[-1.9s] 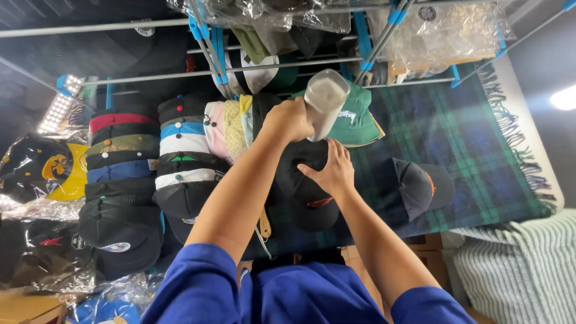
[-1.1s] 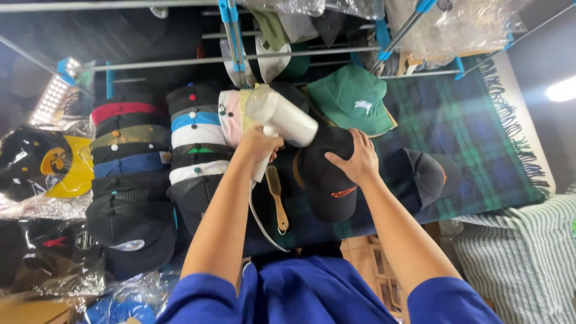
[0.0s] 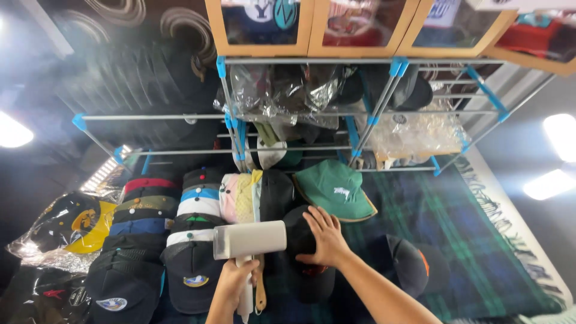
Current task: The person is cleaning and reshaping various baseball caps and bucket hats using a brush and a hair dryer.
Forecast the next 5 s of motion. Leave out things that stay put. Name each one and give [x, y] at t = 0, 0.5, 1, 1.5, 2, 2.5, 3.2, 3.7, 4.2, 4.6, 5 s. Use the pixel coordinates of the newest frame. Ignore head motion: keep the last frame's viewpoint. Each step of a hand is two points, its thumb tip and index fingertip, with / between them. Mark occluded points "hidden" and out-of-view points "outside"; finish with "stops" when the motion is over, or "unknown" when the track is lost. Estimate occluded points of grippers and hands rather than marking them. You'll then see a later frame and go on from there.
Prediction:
white hair dryer: [250, 243] [300, 227] [269, 266] [284, 305] [305, 319] [345, 288] [347, 223] [349, 208] [365, 281] stops
wooden brush: [260, 290] [260, 290] [260, 290] [260, 290] [260, 290] [260, 290] [260, 290] [260, 290] [260, 290] [260, 290] [260, 271]
black cap with orange logo and blue tag: [308, 254] [316, 266] [315, 260] [315, 259] [312, 257] [312, 248] [320, 262] [311, 245] [306, 243] stops
left hand: [256, 263]/[255, 268] [299, 248]/[287, 245] [279, 284]/[273, 282] outside outside [344, 313]/[317, 275] [312, 235]/[307, 221] [312, 251]/[302, 229] [309, 259]/[302, 231] [285, 261]/[277, 237] [267, 288]/[253, 263]
right hand: [298, 258]/[305, 213] [303, 266]/[302, 210] [302, 264]/[312, 209] [302, 262]/[312, 209] [302, 258]/[310, 208] outside/[344, 272] [342, 241]/[348, 245] [337, 220]/[341, 230] [355, 293]/[360, 295] [361, 287]/[353, 287] [353, 287]/[364, 318]

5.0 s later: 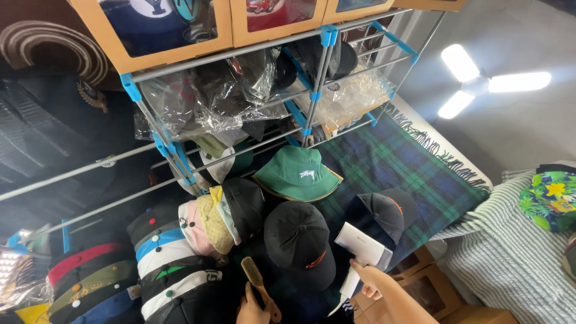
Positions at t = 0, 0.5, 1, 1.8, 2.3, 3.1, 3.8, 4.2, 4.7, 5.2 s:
wooden brush: [259, 287] [259, 289] [274, 227] [269, 214] [259, 262] [295, 218] [293, 199] [313, 209] hidden hidden
black cap with orange logo and blue tag: [299, 243] [299, 243] [298, 248] [292, 248] [292, 246] [299, 248] [296, 247] [302, 251] [298, 259] [276, 236]
left hand: [272, 299]/[247, 282] [267, 296]/[267, 303] [269, 248]/[264, 230] [263, 229]/[262, 216] [260, 282]/[252, 264] [291, 235]/[289, 230] [290, 200]/[287, 198] [313, 206]/[295, 204] [289, 214]/[288, 212] [339, 225]/[334, 229]
right hand: [350, 258]/[367, 279] [330, 216]/[327, 214] [295, 230]/[295, 214] [298, 233]/[302, 214] [297, 229]/[301, 212] [296, 250]/[308, 215] [320, 271]/[328, 260] [327, 272]/[327, 269] stops

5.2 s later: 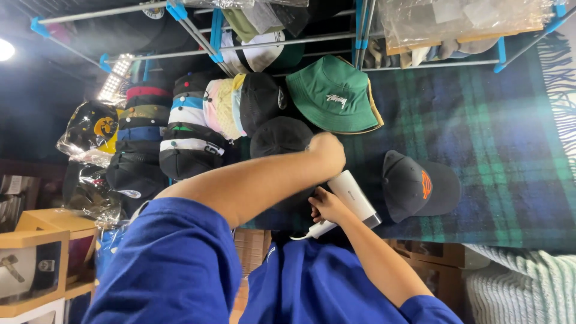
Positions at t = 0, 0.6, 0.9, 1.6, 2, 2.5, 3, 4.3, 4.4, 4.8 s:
wooden brush: hidden [306, 147] [275, 148] [229, 158] [232, 157] [247, 172] [284, 207] [313, 187] [320, 176] [258, 202]
black cap with orange logo and blue tag: [281, 144] [287, 168] [287, 166] [299, 165] [300, 163] [292, 161] [288, 154] stops
left hand: [331, 163]/[327, 164] [277, 157]/[277, 164] [262, 169]/[264, 164] [226, 183]/[218, 165] [230, 180]/[227, 162] [251, 190]/[245, 180] [298, 228]/[283, 216] [306, 211]/[309, 193] [314, 197]/[315, 180] [243, 223]/[258, 209]
right hand: [311, 199]/[310, 198] [310, 197]/[310, 195] [313, 199]/[312, 197] [320, 202]/[322, 197] [319, 200]/[323, 196] [314, 200]/[316, 202] [315, 197]/[318, 198] [328, 175]/[314, 186] [332, 171]/[313, 184] [318, 193]/[318, 195]

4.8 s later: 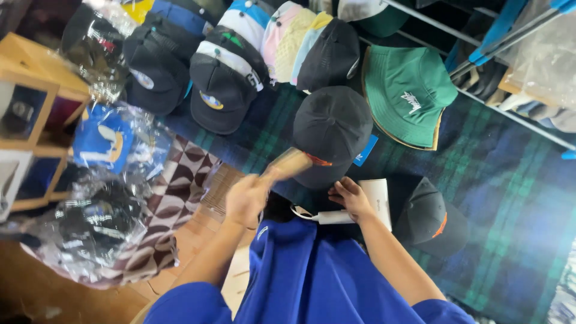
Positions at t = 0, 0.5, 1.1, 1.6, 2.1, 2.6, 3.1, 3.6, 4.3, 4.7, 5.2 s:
wooden brush: [285, 167] [319, 112] [363, 154] [378, 126] [342, 163] [311, 142] [290, 173] [291, 159] [316, 165] [330, 174] [372, 154]
left hand: [261, 181]/[282, 175] [298, 142]/[304, 122] [313, 104]/[326, 90] [314, 114]/[327, 101] [310, 129]/[324, 111] [298, 151]/[333, 120] [298, 150]/[334, 119] [308, 133]/[332, 120] [300, 118]/[331, 116] [305, 126]/[332, 119] [312, 129]/[333, 121]
right hand: [336, 182]/[334, 183] [323, 176]/[321, 184] [348, 172]/[337, 181] [371, 153]/[379, 135] [327, 178]/[349, 173] [290, 155]/[301, 151] [276, 186]/[271, 188] [292, 176]/[290, 167] [304, 172]/[324, 175] [322, 183]/[344, 184] [358, 166]/[382, 157]

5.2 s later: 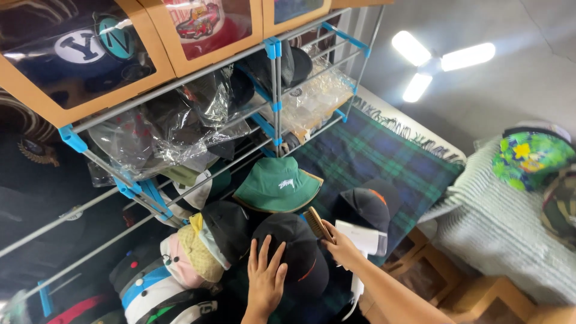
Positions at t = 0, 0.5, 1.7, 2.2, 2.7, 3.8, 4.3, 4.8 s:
wooden brush: [319, 226] [315, 216] [322, 199] stops
left hand: [284, 265]/[283, 245] [277, 251]/[266, 237] [262, 259]/[248, 254] [290, 235]/[286, 223] [280, 230]/[278, 220] [303, 279]/[282, 293] stops
right hand: [322, 240]/[320, 220] [323, 211]/[332, 213] [296, 232]/[293, 214] [317, 241]/[315, 223] [324, 244]/[318, 243] [313, 266]/[318, 252] [326, 271]/[321, 266] [257, 223]/[258, 221]

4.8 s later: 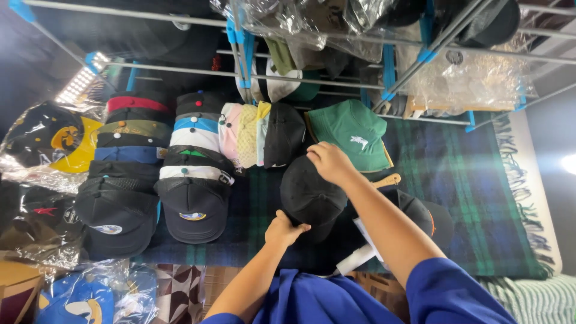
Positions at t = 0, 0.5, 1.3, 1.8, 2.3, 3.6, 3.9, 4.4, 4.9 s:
wooden brush: [387, 181] [387, 181] [387, 181] [387, 181] [387, 181] [387, 181] [387, 181] [369, 185] [363, 193]
left hand: [310, 227]/[285, 222] [308, 225]/[285, 221] [314, 230]/[277, 199] [314, 230]/[284, 210] [318, 226]/[283, 206] [301, 165]/[303, 156] [301, 165]/[303, 155] [271, 226]/[269, 216] [286, 242]/[280, 230]
right hand: [308, 153]/[309, 152] [295, 137]/[305, 145] [296, 134]/[303, 146] [295, 139]/[304, 152] [296, 138]/[302, 145] [326, 179]/[329, 161] [333, 174]/[333, 160] [374, 185]/[373, 181] [371, 193]/[369, 188]

